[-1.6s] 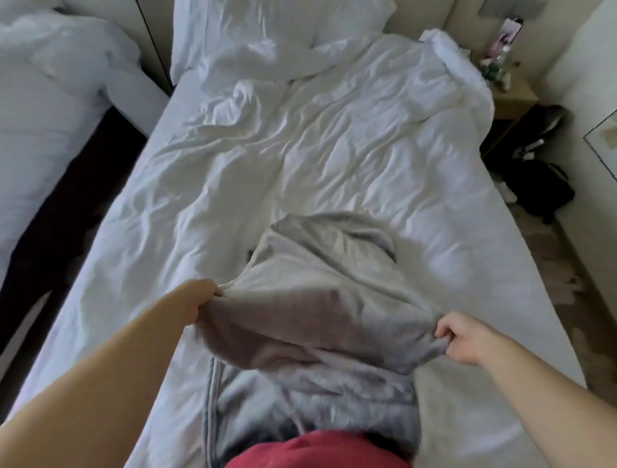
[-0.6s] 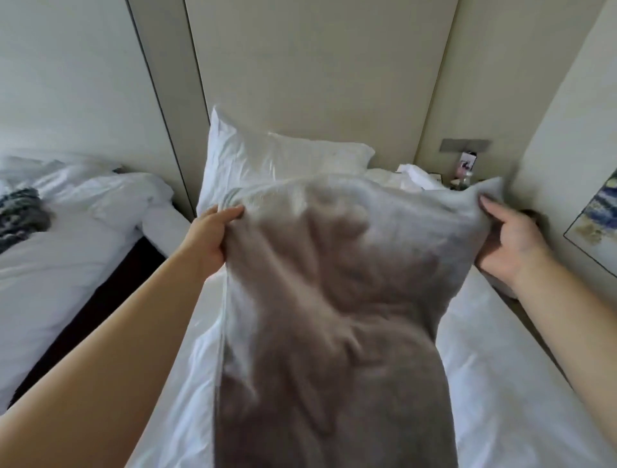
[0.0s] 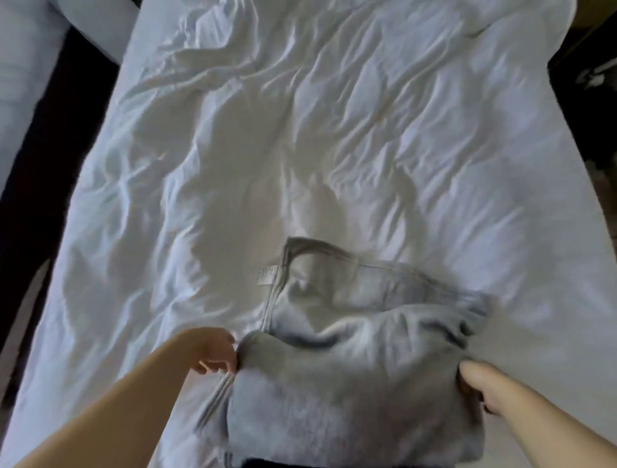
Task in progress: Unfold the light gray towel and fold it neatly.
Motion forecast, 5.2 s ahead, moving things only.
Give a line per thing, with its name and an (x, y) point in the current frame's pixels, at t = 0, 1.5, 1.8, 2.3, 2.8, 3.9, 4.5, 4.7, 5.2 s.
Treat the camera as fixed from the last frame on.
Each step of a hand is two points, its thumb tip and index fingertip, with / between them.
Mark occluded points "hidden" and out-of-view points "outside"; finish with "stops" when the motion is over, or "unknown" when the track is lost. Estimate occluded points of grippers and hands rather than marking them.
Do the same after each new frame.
light gray towel: (352, 371) (345, 342) hidden hidden hidden hidden hidden hidden hidden
left hand: (234, 370)/(235, 354) (323, 204)/(316, 220) unknown
right hand: (452, 370)/(452, 379) (360, 246)/(354, 251) unknown

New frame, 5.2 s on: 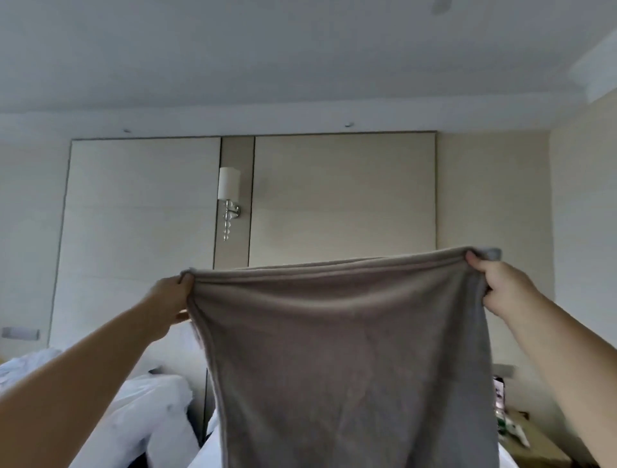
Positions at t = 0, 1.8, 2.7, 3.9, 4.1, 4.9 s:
light gray towel: (352, 367) outside outside outside outside outside
left hand: (191, 273)/(198, 279) outside outside outside outside outside
right hand: (456, 257)/(458, 263) outside outside outside outside outside

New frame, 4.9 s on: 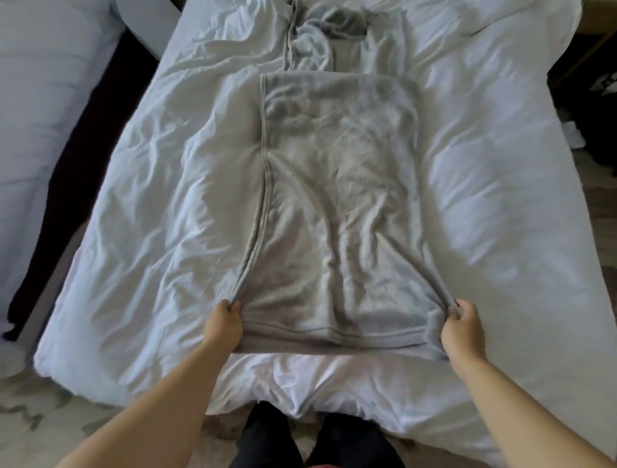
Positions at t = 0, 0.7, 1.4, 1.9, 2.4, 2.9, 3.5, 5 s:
light gray towel: (342, 193) (333, 265) (310, 403) outside outside outside outside (330, 264)
left hand: (236, 301)/(236, 315) (212, 395)/(202, 419) outside outside outside outside outside (228, 324)/(211, 317)
right hand: (452, 308)/(449, 305) (447, 432)/(444, 418) outside outside outside outside outside (422, 337)/(433, 342)

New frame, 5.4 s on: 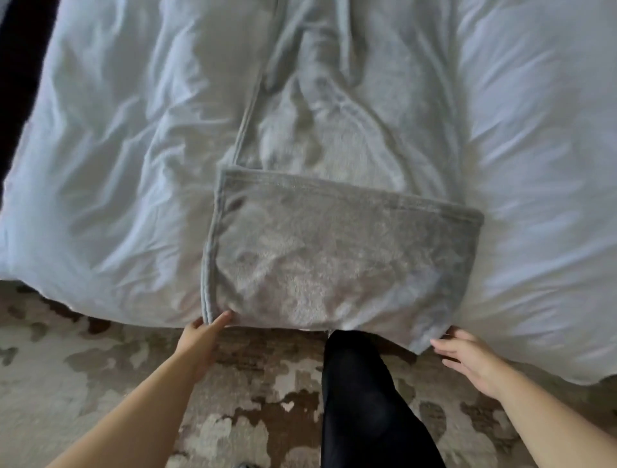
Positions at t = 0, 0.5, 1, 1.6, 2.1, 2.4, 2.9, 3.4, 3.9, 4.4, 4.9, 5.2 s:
light gray towel: (347, 183) (348, 186) (352, 163) (350, 232) (339, 273) (343, 259) (356, 157) (351, 153) (351, 153) (353, 149) (366, 176) (336, 271)
left hand: (232, 311)/(223, 317) (225, 302)/(233, 303) (120, 322)/(118, 311) outside outside/(72, 466) outside (158, 129)/(172, 143) (258, 176)/(267, 187) (228, 276)/(218, 290) (218, 237)/(222, 257) (66, 230)/(100, 232) (76, 392)/(121, 384)
right hand: (429, 342)/(428, 331) (420, 329)/(413, 328) (565, 409)/(555, 381) outside outside outside (598, 241)/(598, 233) (457, 199)/(446, 206) (440, 304)/(432, 309) (462, 294)/(450, 297) outside outside

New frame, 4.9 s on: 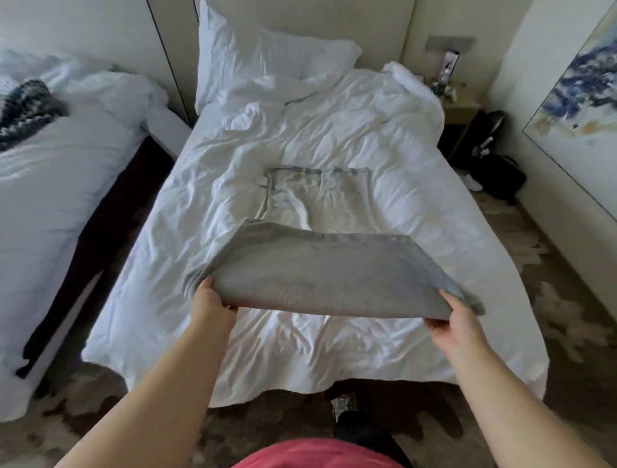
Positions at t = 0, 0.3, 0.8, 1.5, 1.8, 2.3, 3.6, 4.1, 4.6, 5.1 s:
light gray towel: (326, 256) (319, 309) (318, 304) (324, 274) (324, 274) (324, 274) (320, 275) (322, 289) (320, 292) (320, 294)
left hand: (218, 269)/(218, 276) (206, 344)/(212, 362) (216, 327)/(217, 342) (256, 259)/(258, 269) (259, 266)/(257, 272) (269, 234)/(259, 240) (232, 252)/(234, 245) (249, 279)/(247, 292) (231, 298)/(232, 305) (284, 253)/(281, 241)
right hand: (435, 290)/(435, 289) (429, 379)/(432, 383) (430, 358)/(428, 364) (390, 267)/(387, 270) (387, 274)/(385, 272) (379, 230)/(379, 232) (409, 271)/(408, 260) (388, 290)/(390, 300) (407, 305)/(412, 309) (340, 258)/(346, 247)

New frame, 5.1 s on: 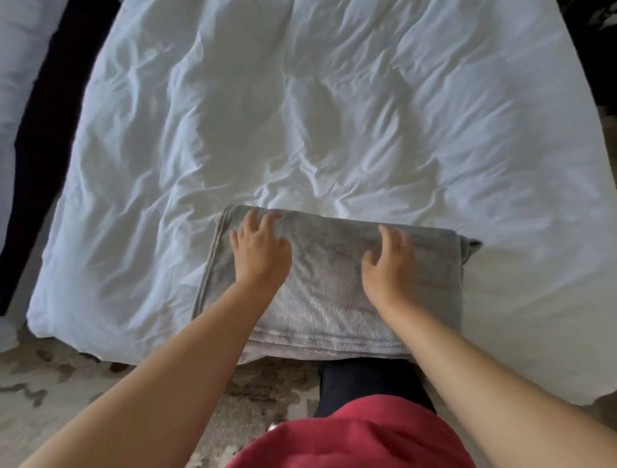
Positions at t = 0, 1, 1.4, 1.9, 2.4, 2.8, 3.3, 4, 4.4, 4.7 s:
light gray towel: (328, 285) (328, 285) (340, 288) (343, 277) (339, 189) (333, 227) stops
left hand: (278, 237)/(275, 211) (259, 256)/(220, 243) (253, 290)/(226, 293) (231, 272)/(218, 255) (215, 203)/(194, 219) (270, 175)/(255, 158) (283, 213)/(261, 198) (279, 210)/(260, 192) (247, 274)/(228, 252) (292, 267)/(283, 256)
right hand: (371, 249)/(383, 225) (433, 266)/(451, 268) (417, 285)/(415, 287) (427, 259)/(436, 248) (446, 141)/(465, 153) (303, 172)/(313, 149) (376, 200)/(393, 174) (385, 200)/(399, 179) (426, 212)/(440, 223) (418, 218)/(417, 224)

